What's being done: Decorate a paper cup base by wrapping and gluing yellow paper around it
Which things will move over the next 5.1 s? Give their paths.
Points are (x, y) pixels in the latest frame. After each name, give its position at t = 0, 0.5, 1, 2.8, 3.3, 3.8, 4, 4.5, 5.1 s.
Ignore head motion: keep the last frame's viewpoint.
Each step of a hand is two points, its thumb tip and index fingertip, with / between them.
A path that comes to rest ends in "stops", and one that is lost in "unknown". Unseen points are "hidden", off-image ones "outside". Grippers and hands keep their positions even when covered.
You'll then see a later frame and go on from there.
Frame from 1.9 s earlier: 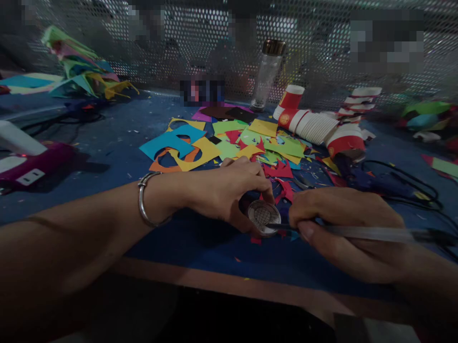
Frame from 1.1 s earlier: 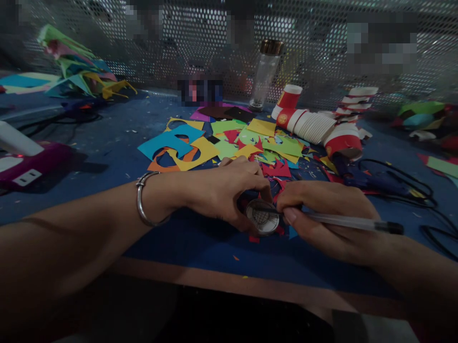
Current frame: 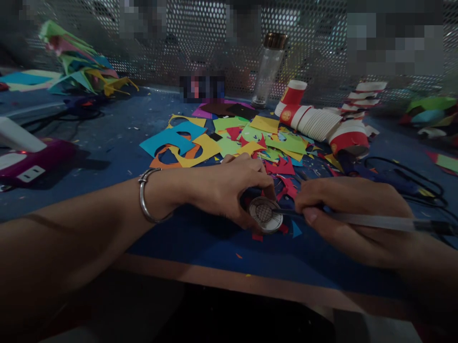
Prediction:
clear pen with black cap: (361, 220) (360, 225) (352, 225) (402, 192) (366, 190) (357, 190) (351, 189) (338, 185) (368, 173)
decorated paper cup base: (266, 214) (266, 214) (266, 214) (275, 217) (275, 217) (275, 217) (275, 218) (276, 206) (300, 177)
right hand: (303, 209)/(303, 223) (305, 215)/(302, 230) (298, 215)/(291, 231) (329, 176)/(317, 185) (315, 179)/(307, 191) (310, 182)/(303, 191) (309, 181)/(302, 190) (309, 182)/(301, 188) (330, 163)/(321, 166)

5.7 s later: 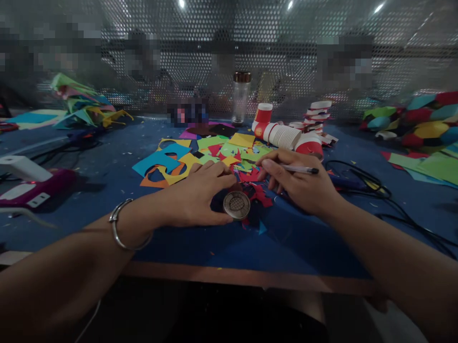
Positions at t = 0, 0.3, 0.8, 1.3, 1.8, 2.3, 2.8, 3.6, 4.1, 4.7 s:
clear pen with black cap: (289, 169) (292, 170) (273, 181) (272, 184) (271, 190) stops
left hand: (235, 217)/(236, 194) (236, 221)/(236, 196) (237, 226)/(235, 197) stops
right hand: (258, 162)/(261, 173) (258, 163)/(260, 187) (243, 178)/(247, 198) (243, 182)/(245, 200) (241, 188)/(245, 204) (238, 188)/(244, 206) stops

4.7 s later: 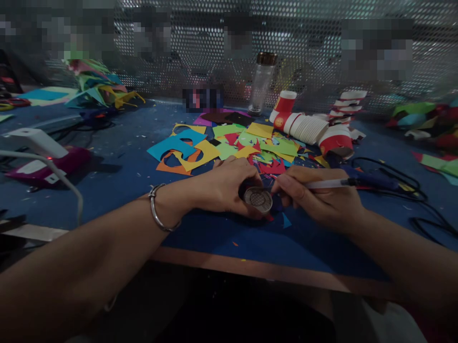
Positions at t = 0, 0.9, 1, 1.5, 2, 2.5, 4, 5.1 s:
clear pen with black cap: (315, 184) (315, 185) (316, 185) (325, 183) (342, 160) (323, 153) (328, 153) (253, 203)
decorated paper cup base: (258, 199) (257, 200) (258, 200) (257, 199) (253, 169) (257, 166) (259, 160) (265, 162)
left hand: (260, 220)/(257, 193) (260, 220)/(256, 192) (260, 221)/(256, 192) (260, 221)/(257, 194) (260, 182)/(248, 160) (264, 183)/(252, 158) (257, 153)/(243, 141) (269, 167)/(254, 157)
right hand: (277, 180)/(278, 200) (277, 181)/(278, 200) (277, 180)/(276, 198) (280, 178)/(285, 202) (299, 152)/(294, 167) (280, 159)/(282, 157) (279, 163)/(285, 157) (285, 155)/(281, 168)

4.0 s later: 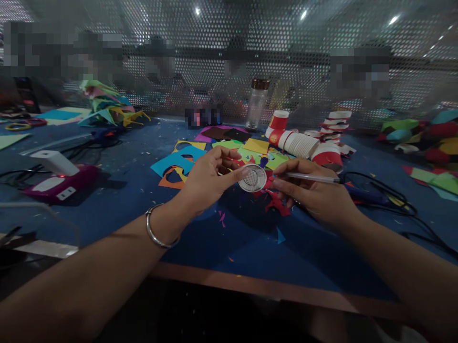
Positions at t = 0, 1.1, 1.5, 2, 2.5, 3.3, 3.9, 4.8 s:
clear pen with black cap: (306, 177) (243, 217) stops
decorated paper cup base: (253, 178) (258, 180) (262, 184) (263, 186) (259, 179) (260, 172) (256, 167) (258, 169)
left hand: (250, 172)/(238, 160) (261, 185)/(248, 175) (263, 189)/(251, 179) (264, 190)/(256, 181) (263, 185)/(252, 177) (263, 178)/(250, 172) (263, 175)/(246, 168) (267, 177)/(247, 171)
right hand: (269, 182)/(275, 176) (275, 174)/(273, 185) (276, 177)/(272, 183) (277, 176)/(274, 183) (274, 177)/(273, 186) (266, 187)/(274, 196) (262, 191)/(272, 201) (263, 189)/(270, 196)

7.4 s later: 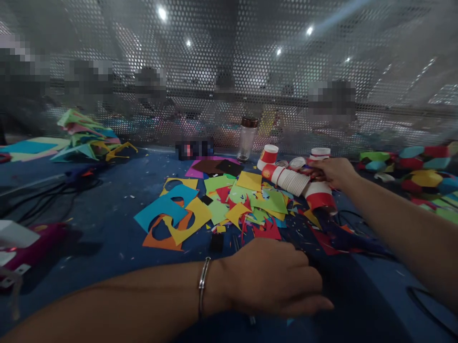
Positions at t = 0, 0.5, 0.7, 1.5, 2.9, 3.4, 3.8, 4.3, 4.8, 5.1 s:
long stack of nested paper cups: (296, 183) (296, 183) (296, 183) (296, 183) (302, 184) (310, 187) (303, 187) stops
red and white paper cup: (268, 156) (268, 156) (268, 156) (268, 156) (268, 156) (268, 156) (268, 156) (267, 157) (269, 145) (271, 136)
stack of cut red and white cup pieces: (318, 160) (310, 167) stops
left hand: (342, 322)/(303, 294) outside/(308, 313) (343, 339)/(302, 310) (322, 304)/(292, 289) (286, 194)/(290, 169) (295, 196)/(305, 173) (268, 215)/(269, 211) (256, 205)/(261, 203) (256, 203)/(261, 203) (253, 199)/(259, 197)
right hand: (301, 157)/(300, 156) (321, 180)/(324, 181) (318, 184)/(320, 188) (318, 185)/(329, 193) (326, 188)/(330, 196) (330, 189)/(332, 196) (315, 168)/(315, 172) (271, 153)/(272, 147) unknown

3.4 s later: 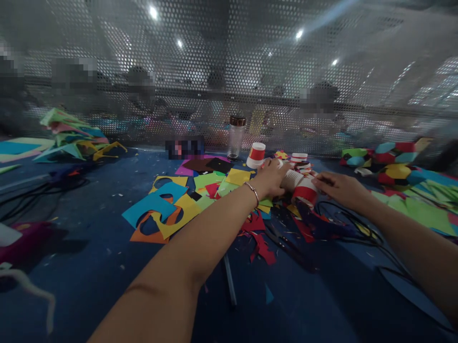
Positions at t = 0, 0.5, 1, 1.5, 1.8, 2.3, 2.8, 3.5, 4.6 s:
red and white paper cup: (256, 155) (256, 155) (255, 154) (256, 142) (257, 134) (245, 182) (222, 179) (217, 188) (244, 206)
dark-handled scissors: (293, 252) (293, 252) (293, 252) (293, 252) (293, 252) (293, 252) (293, 252) (293, 224) (289, 214)
left hand: (280, 190)/(289, 168) (253, 207)/(254, 204) (242, 198)/(247, 196) (241, 197)/(246, 196) (239, 193)/(244, 191) (248, 197)/(239, 175) (234, 186)/(219, 173) (223, 188)/(209, 176) (246, 216)/(235, 196)
right hand: (311, 182)/(313, 189) (298, 163)/(298, 167) (258, 150)/(260, 144) unknown

